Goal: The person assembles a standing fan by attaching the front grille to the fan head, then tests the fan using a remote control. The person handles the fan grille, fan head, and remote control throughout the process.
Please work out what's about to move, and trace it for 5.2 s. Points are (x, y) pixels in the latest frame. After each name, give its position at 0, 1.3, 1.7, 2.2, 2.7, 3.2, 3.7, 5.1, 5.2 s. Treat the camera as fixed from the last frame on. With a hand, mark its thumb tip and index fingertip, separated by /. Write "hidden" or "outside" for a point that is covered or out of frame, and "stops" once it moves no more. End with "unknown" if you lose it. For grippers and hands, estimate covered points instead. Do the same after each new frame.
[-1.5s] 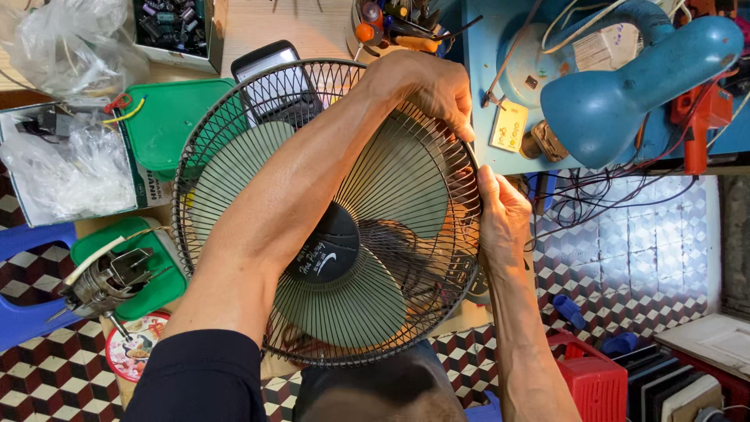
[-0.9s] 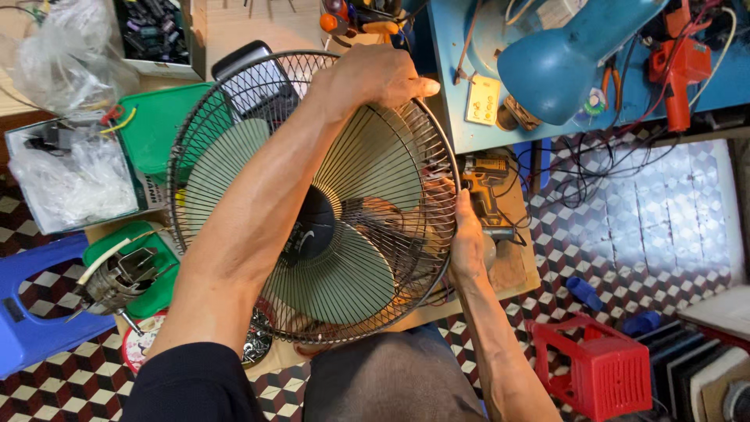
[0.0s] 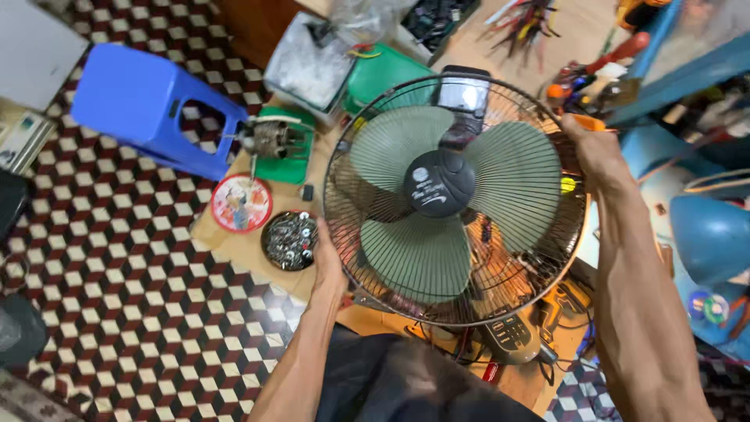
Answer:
electric fan with green blades and wire grille: (451, 197) (452, 196) (441, 186) (467, 246) stops
small beige remote control: (589, 238) (589, 238) (589, 238) (589, 238) (589, 238) (636, 237) (499, 371) (453, 362) (459, 361)
left hand: (315, 224)/(341, 221) (325, 169)/(343, 181) (321, 226)/(345, 221) (427, 377)/(429, 368) (389, 345)/(428, 341) (420, 337)/(453, 337) (482, 385)/(481, 372) (476, 386)/(461, 366) (482, 386)/(468, 369)
right hand: (559, 114)/(553, 114) (583, 130)/(563, 152) (562, 314)/(561, 307) (594, 370)/(599, 360) (637, 368)/(632, 354) (609, 225)/(635, 230) (513, 420)/(534, 385) (480, 421)/(475, 388) (474, 417)/(472, 384)

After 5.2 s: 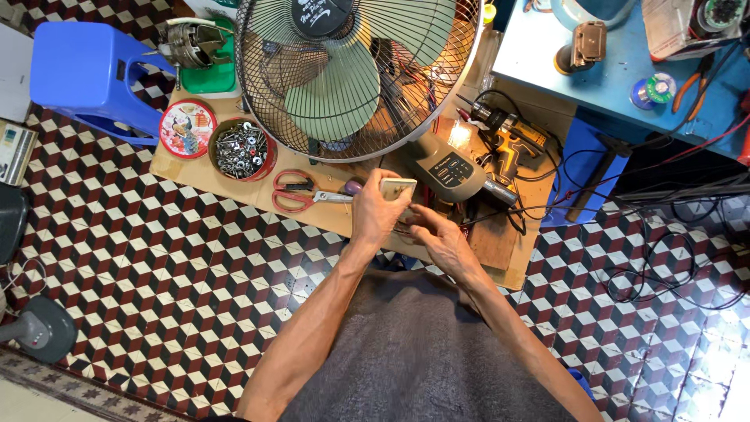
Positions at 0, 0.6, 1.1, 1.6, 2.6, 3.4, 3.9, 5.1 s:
small beige remote control: (398, 191) (400, 197) (380, 217) (392, 213) (406, 213) (373, 205) (357, 206) (367, 208)
left hand: (410, 189)/(395, 179) (410, 193)/(397, 184) (372, 207)/(374, 210) (377, 208)/(382, 211) (394, 213)/(398, 206) (359, 193)/(370, 192) (346, 191)/(358, 194) (325, 185)/(338, 190)
right hand: (414, 228)/(412, 206) (431, 243)/(427, 231) (414, 237)/(410, 227) (416, 240)/(411, 231) (413, 234)/(408, 223) (386, 225)/(380, 210) (381, 212)/(367, 198) (375, 198)/(376, 193)

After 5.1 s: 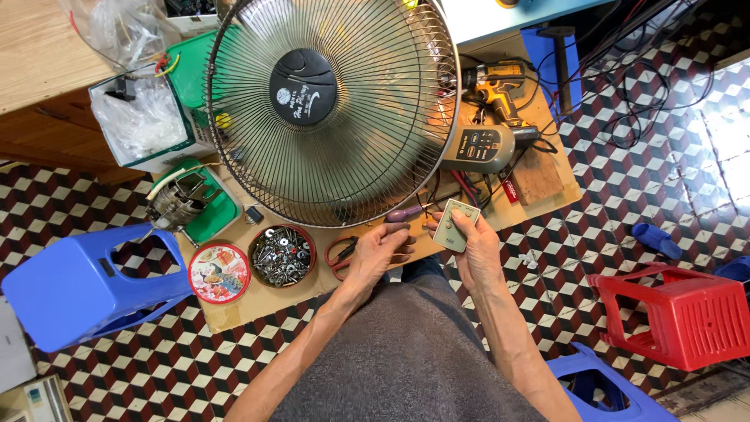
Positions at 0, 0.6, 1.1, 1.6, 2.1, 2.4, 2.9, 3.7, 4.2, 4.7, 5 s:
small beige remote control: (456, 225) (446, 232) (443, 235) (445, 235) (448, 233) (449, 233) (453, 222) (451, 222) stops
left hand: (402, 231)/(408, 228) (386, 220)/(396, 220) (377, 217)/(391, 216) (378, 216)/(392, 216) (367, 178)/(360, 154) (274, 26)/outside (281, 73)/(253, 38) (378, 196)/(381, 179) (400, 227)/(404, 216) stops
right hand: (458, 213)/(449, 207) (445, 217)/(435, 213) (442, 220)/(433, 215) (444, 222)/(434, 216) (447, 221)/(438, 215) (450, 218)/(439, 213) (450, 207)/(443, 204) (454, 208)/(444, 203) (452, 209)/(441, 204) (472, 202)/(443, 199) (473, 203)/(442, 199)

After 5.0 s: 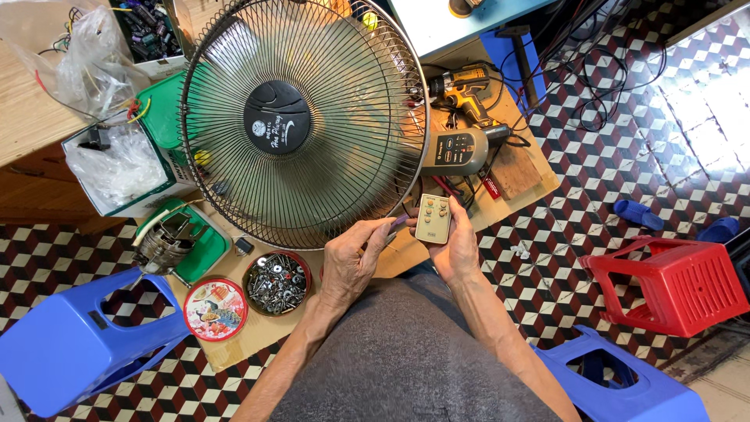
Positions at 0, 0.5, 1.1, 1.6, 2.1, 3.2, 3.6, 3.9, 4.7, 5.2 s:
small beige remote control: (434, 219) (434, 219) (434, 218) (437, 218) (437, 219) (435, 219) (433, 216) (433, 218) (433, 220) (434, 203)
left hand: (387, 228)/(390, 218) (387, 229)/(393, 218) (390, 229)/(393, 219) (392, 229)/(395, 220) (393, 233)/(398, 223) (375, 222)/(381, 211) (204, 88)/(166, 64) (247, 122)/(221, 97) (380, 232)/(388, 222) (383, 237)/(391, 227)
right hand: (456, 198)/(426, 199) (448, 201)/(428, 200) (446, 201)/(427, 200) (449, 203)/(431, 200) (450, 204)/(432, 201) (448, 201)/(431, 200) (445, 201)/(427, 200) (445, 201)/(427, 200) (433, 205)/(425, 203) (433, 189)/(426, 187)

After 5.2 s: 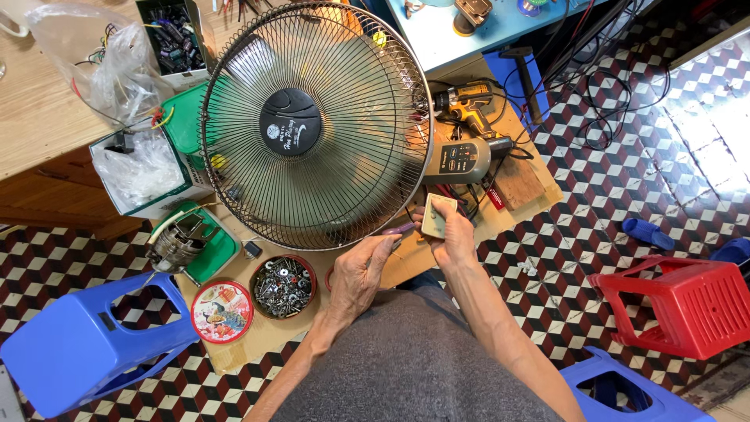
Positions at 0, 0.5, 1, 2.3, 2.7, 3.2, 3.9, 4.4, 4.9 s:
small beige remote control: (438, 216) (440, 219) (433, 216) (428, 225) (429, 231) (451, 227) (525, 147) (523, 150) (497, 151)
left hand: (390, 245)/(397, 236) (388, 242)/(397, 234) (371, 235)/(382, 228) (348, 236)/(362, 231) (360, 239)/(375, 237) (408, 241)/(417, 242) (451, 188)/(451, 193) (426, 183)/(425, 188) (351, 244)/(350, 237)
right hand: (437, 202)/(431, 200) (438, 203)/(432, 200) (439, 204)/(428, 198) (423, 224)/(417, 212) (425, 228)/(416, 219) (448, 223)/(441, 212) (522, 147)/(509, 145) (523, 152)/(507, 149) (497, 154)/(485, 150)

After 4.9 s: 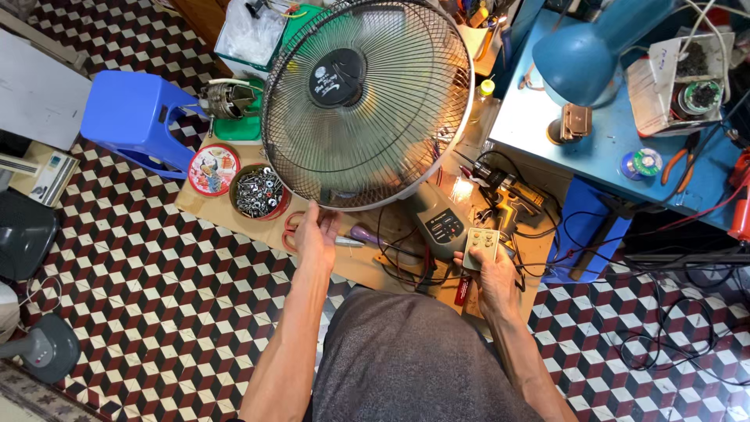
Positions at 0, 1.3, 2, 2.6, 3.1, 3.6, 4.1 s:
small beige remote control: (480, 249) (492, 248) (492, 254) (487, 257) (466, 194) (447, 185) (447, 182)
left hand: (312, 205)/(319, 203) (307, 193)/(306, 193) (304, 191)/(305, 190) (304, 188)/(306, 189) (304, 190)/(306, 191) (303, 197)/(311, 199) (340, 210)/(328, 201)
right hand: (475, 250)/(474, 240) (490, 249)/(485, 241) (492, 253)/(485, 247) (486, 256)/(480, 249) (462, 196)/(460, 185) (443, 184)/(440, 174) (444, 181)/(443, 171)

